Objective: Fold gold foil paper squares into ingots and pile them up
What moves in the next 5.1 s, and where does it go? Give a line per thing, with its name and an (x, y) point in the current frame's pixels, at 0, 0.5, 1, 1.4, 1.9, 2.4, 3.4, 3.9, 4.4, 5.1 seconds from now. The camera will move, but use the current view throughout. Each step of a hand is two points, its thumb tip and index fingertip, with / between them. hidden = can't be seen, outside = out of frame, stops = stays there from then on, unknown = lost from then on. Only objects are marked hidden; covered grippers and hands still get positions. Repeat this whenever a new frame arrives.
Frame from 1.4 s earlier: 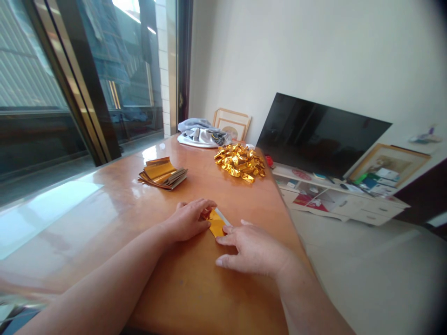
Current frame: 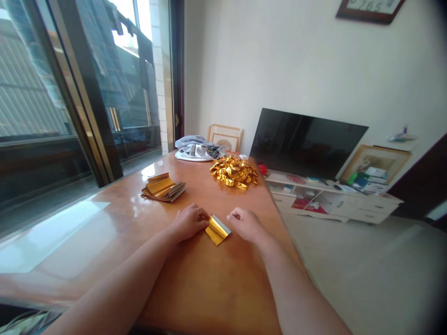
gold foil paper sheet: (217, 230) (215, 230) (216, 225) (214, 225) (219, 219) (217, 228) (213, 229) (209, 232) (210, 227) (212, 226)
left hand: (208, 223)/(208, 220) (206, 224)/(206, 220) (213, 218)/(213, 214) (211, 216)/(211, 210) (212, 215)/(208, 213) (209, 225)/(208, 225) (202, 228)/(207, 232) (201, 231)/(207, 231) (200, 228)/(207, 232) (203, 226)/(204, 230)
right hand: (229, 219)/(231, 224) (224, 230)/(226, 231) (227, 224)/(229, 225) (222, 219)/(226, 220) (231, 218)/(230, 214) (230, 222)/(226, 220) (223, 231)/(220, 231) (213, 241)/(213, 237) (214, 234)/(213, 238) (219, 227)/(220, 232)

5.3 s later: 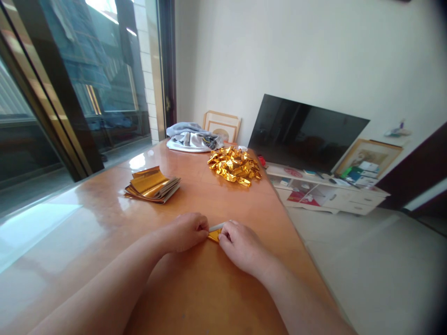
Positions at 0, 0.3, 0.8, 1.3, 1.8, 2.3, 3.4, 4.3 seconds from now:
gold foil paper sheet: (214, 233) (215, 232) (217, 233) (219, 231) (219, 231) (219, 232) (225, 232) (223, 233)
left hand: (206, 233)/(205, 238) (206, 233)/(205, 238) (202, 231)/(204, 238) (208, 233)/(203, 236) (209, 230)/(202, 237) (210, 235)/(204, 236) (212, 233)/(218, 238) (209, 237)/(213, 226)
right hand: (224, 235)/(225, 240) (224, 241)/(222, 245) (226, 248)/(216, 250) (227, 250)/(216, 251) (227, 251)/(216, 250) (227, 252)/(217, 251) (232, 252)/(225, 258) (233, 255)/(234, 262)

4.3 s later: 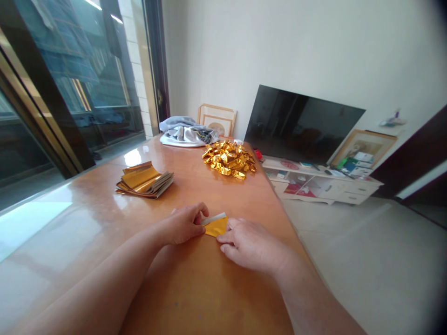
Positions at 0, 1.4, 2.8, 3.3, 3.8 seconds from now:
gold foil paper sheet: (216, 225) (212, 225) (203, 227) stops
left hand: (202, 230)/(206, 219) (193, 226)/(197, 229) (193, 226)/(196, 231) (197, 224)/(196, 230) (199, 225)/(195, 229)

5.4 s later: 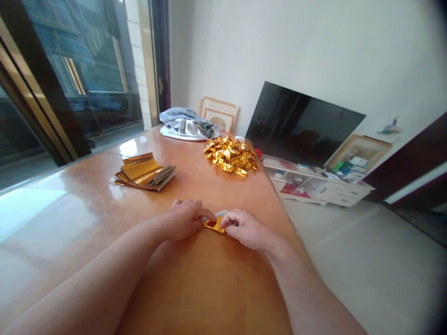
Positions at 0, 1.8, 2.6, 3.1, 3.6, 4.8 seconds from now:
left hand: (203, 219)/(215, 223) (205, 220)/(214, 222) (212, 227)/(214, 222) (197, 225)/(210, 221) (209, 225)/(207, 219) (212, 212)/(211, 193)

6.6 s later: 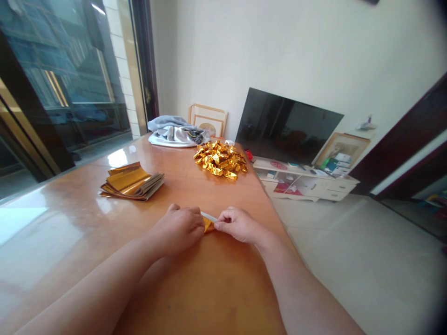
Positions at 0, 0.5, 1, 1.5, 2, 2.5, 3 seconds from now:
left hand: (204, 228)/(201, 237) (198, 231)/(202, 234) (202, 234)/(201, 233) (201, 235)/(201, 234) (206, 244)/(203, 229) (208, 245)/(203, 229) (206, 235)/(203, 230)
right hand: (216, 227)/(220, 231) (219, 226)/(223, 229) (221, 239)/(220, 230) (219, 223)/(219, 214) (217, 221)/(218, 210) (221, 221)/(219, 217) (219, 247)/(218, 238)

